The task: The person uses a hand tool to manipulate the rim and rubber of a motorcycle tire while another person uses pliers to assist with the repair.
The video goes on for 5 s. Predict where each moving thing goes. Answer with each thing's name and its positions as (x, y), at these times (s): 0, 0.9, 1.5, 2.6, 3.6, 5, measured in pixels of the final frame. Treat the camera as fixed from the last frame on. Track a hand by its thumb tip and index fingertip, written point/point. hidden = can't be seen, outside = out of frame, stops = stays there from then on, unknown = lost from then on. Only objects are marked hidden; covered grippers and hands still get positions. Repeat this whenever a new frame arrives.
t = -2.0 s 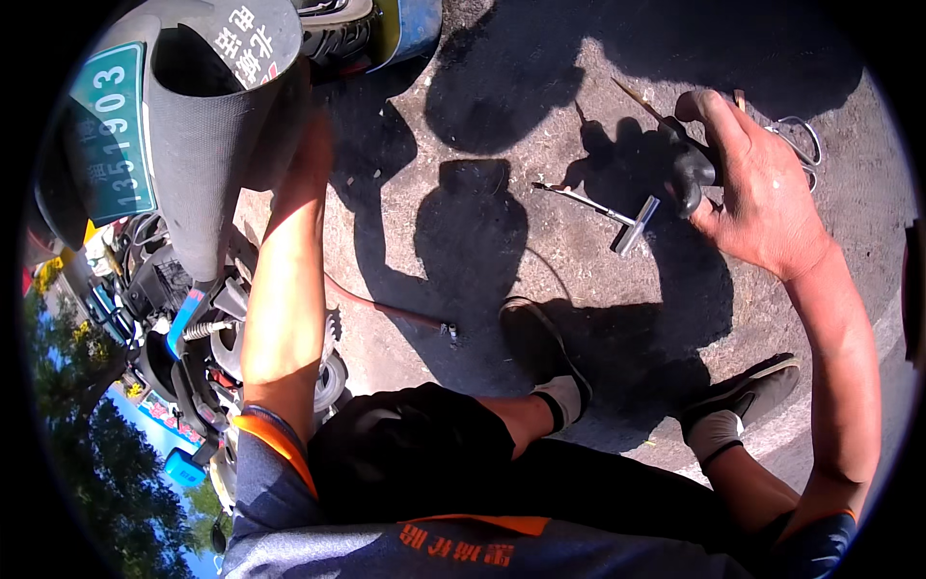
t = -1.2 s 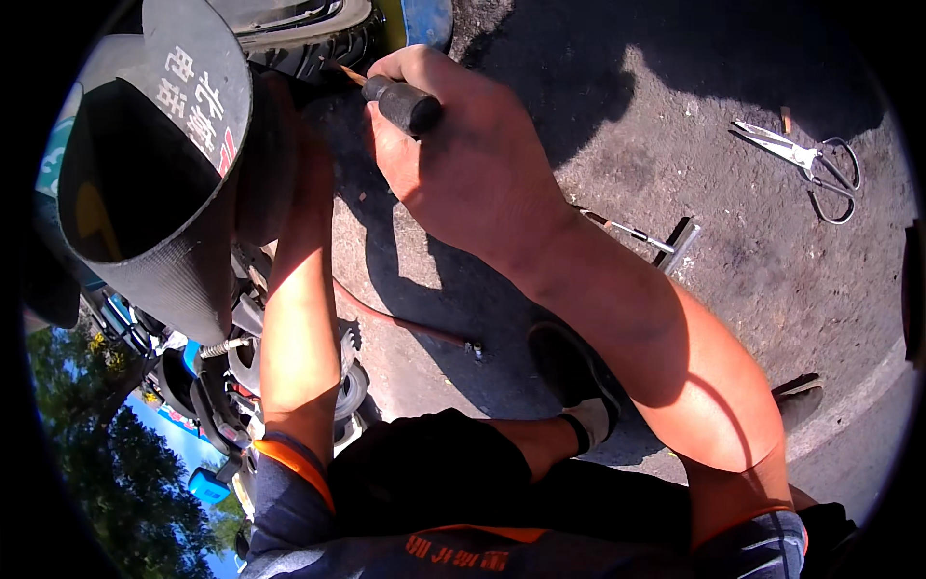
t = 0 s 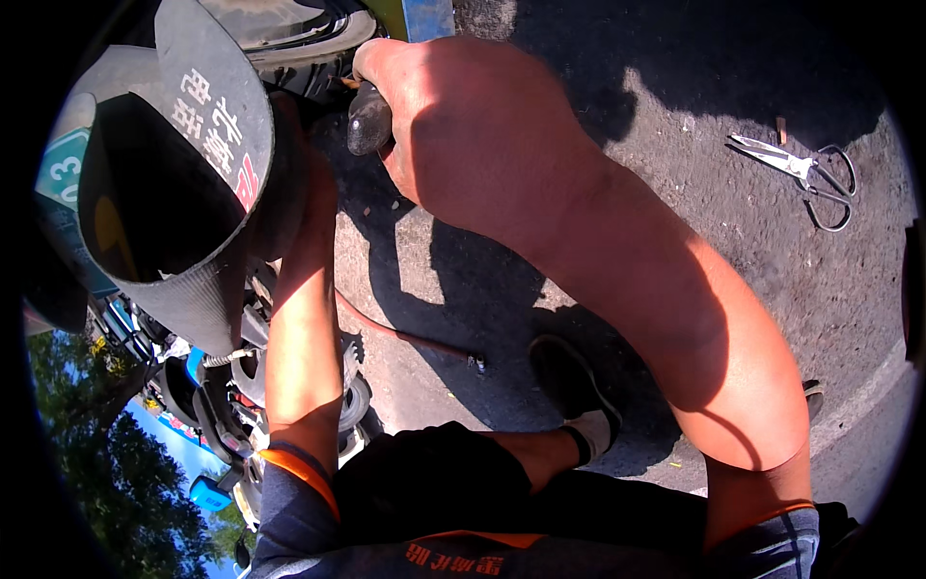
black-handled awl tool: (368, 113) (357, 162) (376, 122) (333, 179) (420, 62) (331, 171)
left hand: (286, 101)/(293, 95) (267, 118)/(275, 105) (274, 114)/(283, 103) (277, 109)/(275, 94) (266, 120)/(256, 100) (272, 103)/(272, 99)
right hand: (408, 127)/(396, 92) (389, 182)/(373, 128) (380, 161)/(371, 98) (376, 154)/(376, 125) (394, 99)/(409, 73) (368, 182)/(370, 149)

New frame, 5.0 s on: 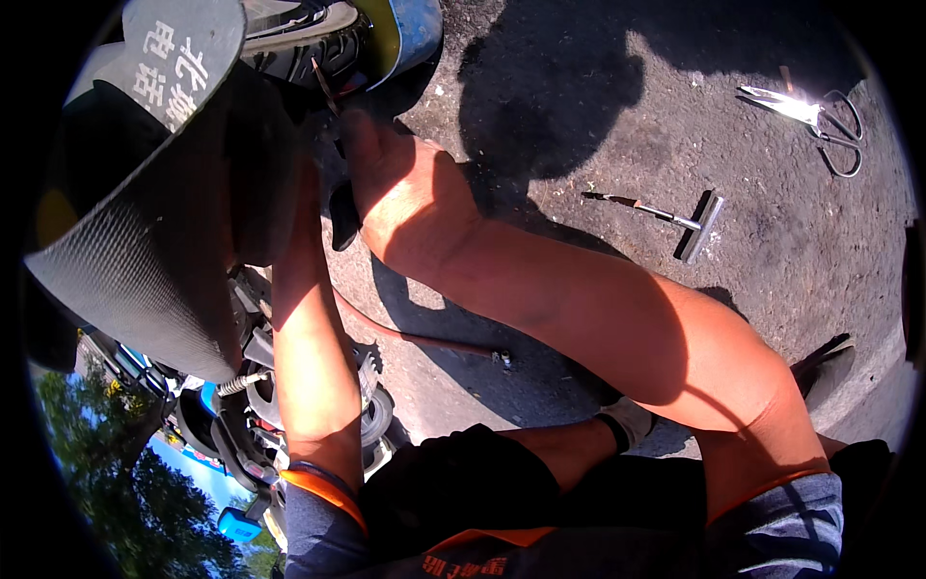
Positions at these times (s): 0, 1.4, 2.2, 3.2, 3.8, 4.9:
black-handled awl tool: (342, 159) (329, 170) (371, 8) (379, 152) (497, 190) (498, 57)
left hand: (272, 97)/(271, 95) (279, 114)/(282, 98) (262, 108)/(250, 87) (271, 109)/(271, 91) (459, 315)/(438, 294) (384, 40)/(350, 39)
right hand: (382, 167)/(381, 133) (374, 173)/(380, 130) (420, 33)/(420, 22) (417, 156)/(382, 104) (528, 213)/(528, 173) (448, 98)/(495, 76)

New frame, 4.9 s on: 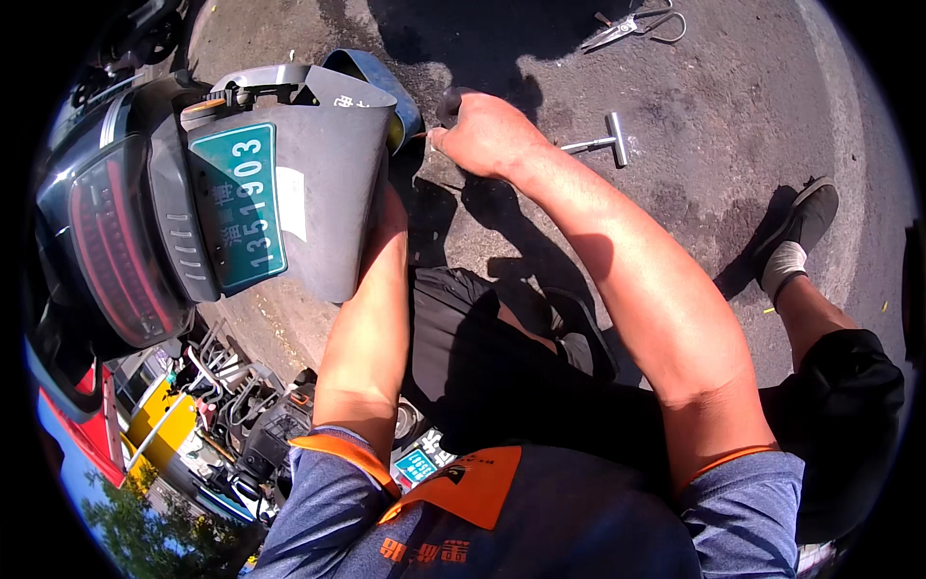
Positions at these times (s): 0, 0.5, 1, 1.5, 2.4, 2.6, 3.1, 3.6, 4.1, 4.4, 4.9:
black-handled awl tool: (446, 113) (432, 125) (417, 149) (406, 144) (412, 132) (406, 124) (390, 103) (400, 187) (400, 96) (420, 143) (391, 206)
left hand: (380, 139)/(355, 146) (348, 172)/(333, 167) (352, 179)/(332, 172) (352, 160)/(342, 155) (332, 177)/(336, 174) (324, 180)/(330, 177) (330, 177)/(340, 175) (331, 166)/(345, 167) (320, 181)/(324, 184) (322, 201)/(308, 201) (326, 180)/(326, 177)
right hand: (432, 138)/(449, 125) (415, 139)/(431, 126) (409, 156)/(417, 142) (399, 156)/(410, 139) (404, 145)/(415, 136) (400, 138)/(411, 132) (405, 123)/(395, 114) (411, 206)/(398, 175) (400, 125)/(404, 120) (403, 156)/(406, 148) (385, 214)/(387, 179)

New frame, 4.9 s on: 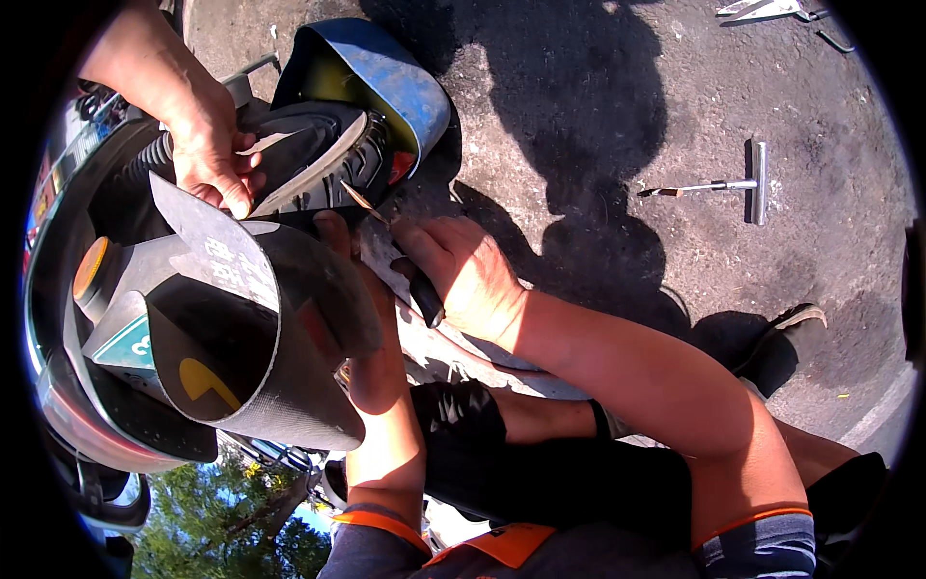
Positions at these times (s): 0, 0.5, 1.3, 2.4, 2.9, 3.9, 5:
black-handled awl tool: (408, 266) (422, 180) (393, 274) (421, 204) (425, 206) (405, 192) (417, 252)
left hand: (318, 222)/(325, 203) (309, 225)/(327, 199) (315, 227)/(339, 215) (304, 234)/(331, 209) (302, 233)/(327, 207) (312, 230)/(334, 207) (304, 223)/(330, 206)
right hand: (402, 276)/(395, 228) (402, 208)/(407, 191) (395, 285)/(385, 247) (403, 230)/(407, 201) (417, 218)/(416, 190) (416, 207)/(405, 189) (411, 269)/(400, 218)

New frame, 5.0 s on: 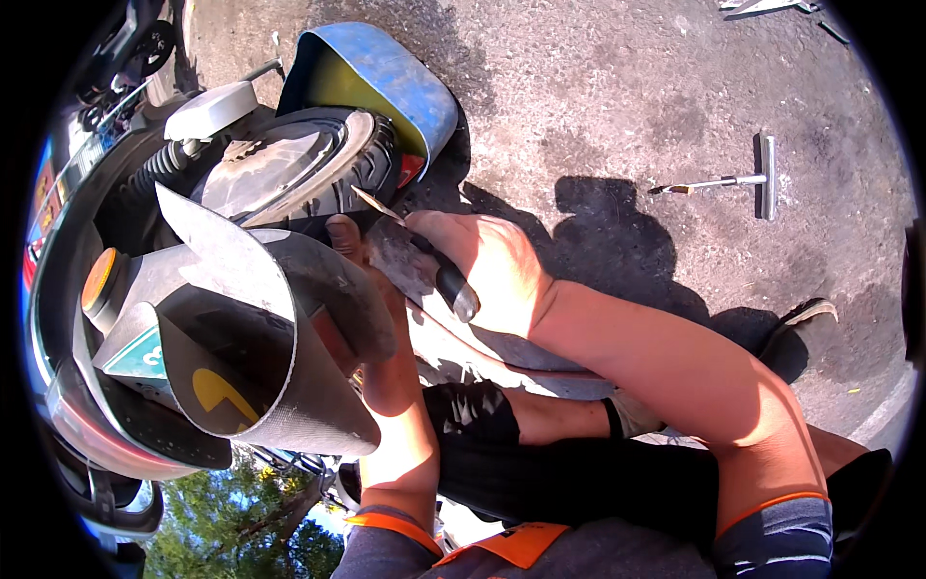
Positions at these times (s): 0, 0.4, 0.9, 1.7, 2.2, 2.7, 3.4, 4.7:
black-handled awl tool: (428, 256) (399, 106) (412, 274) (428, 169) (434, 250) (408, 269) (399, 88) (399, 273)
left hand: (313, 230)/(339, 212) (307, 240)/(338, 220) (319, 237)/(362, 223) (302, 239)/(346, 219) (333, 218)/(384, 208) (332, 221)/(376, 210) (320, 226)/(340, 198) (317, 227)/(384, 218)
right hand: (423, 274)/(410, 222) (392, 153)/(408, 147) (411, 291)/(398, 225) (436, 190)/(424, 169) (428, 259)/(416, 214) (409, 278)/(402, 218) (429, 142)/(437, 133) (404, 281)/(393, 218)

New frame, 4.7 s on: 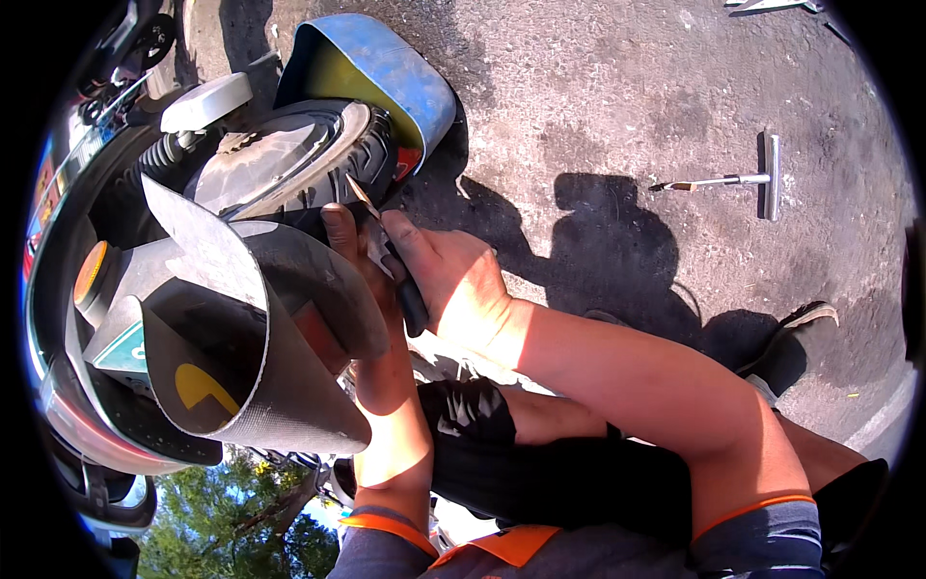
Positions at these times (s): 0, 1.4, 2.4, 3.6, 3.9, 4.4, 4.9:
black-handled awl tool: (395, 268) (421, 187) (404, 265) (381, 184) (382, 152) (396, 271) (410, 263)
left hand: (313, 219)/(382, 212) (310, 227)/(367, 207) (330, 219)/(377, 200) (302, 231)/(338, 209) (310, 226)/(348, 207) (320, 222)/(357, 204) (345, 219)/(328, 211)
right hand: (400, 276)/(390, 211) (411, 211)/(409, 184) (429, 267)/(408, 210) (421, 203)/(434, 194) (402, 206)/(423, 193) (401, 285)/(388, 204) (421, 293)/(403, 215)

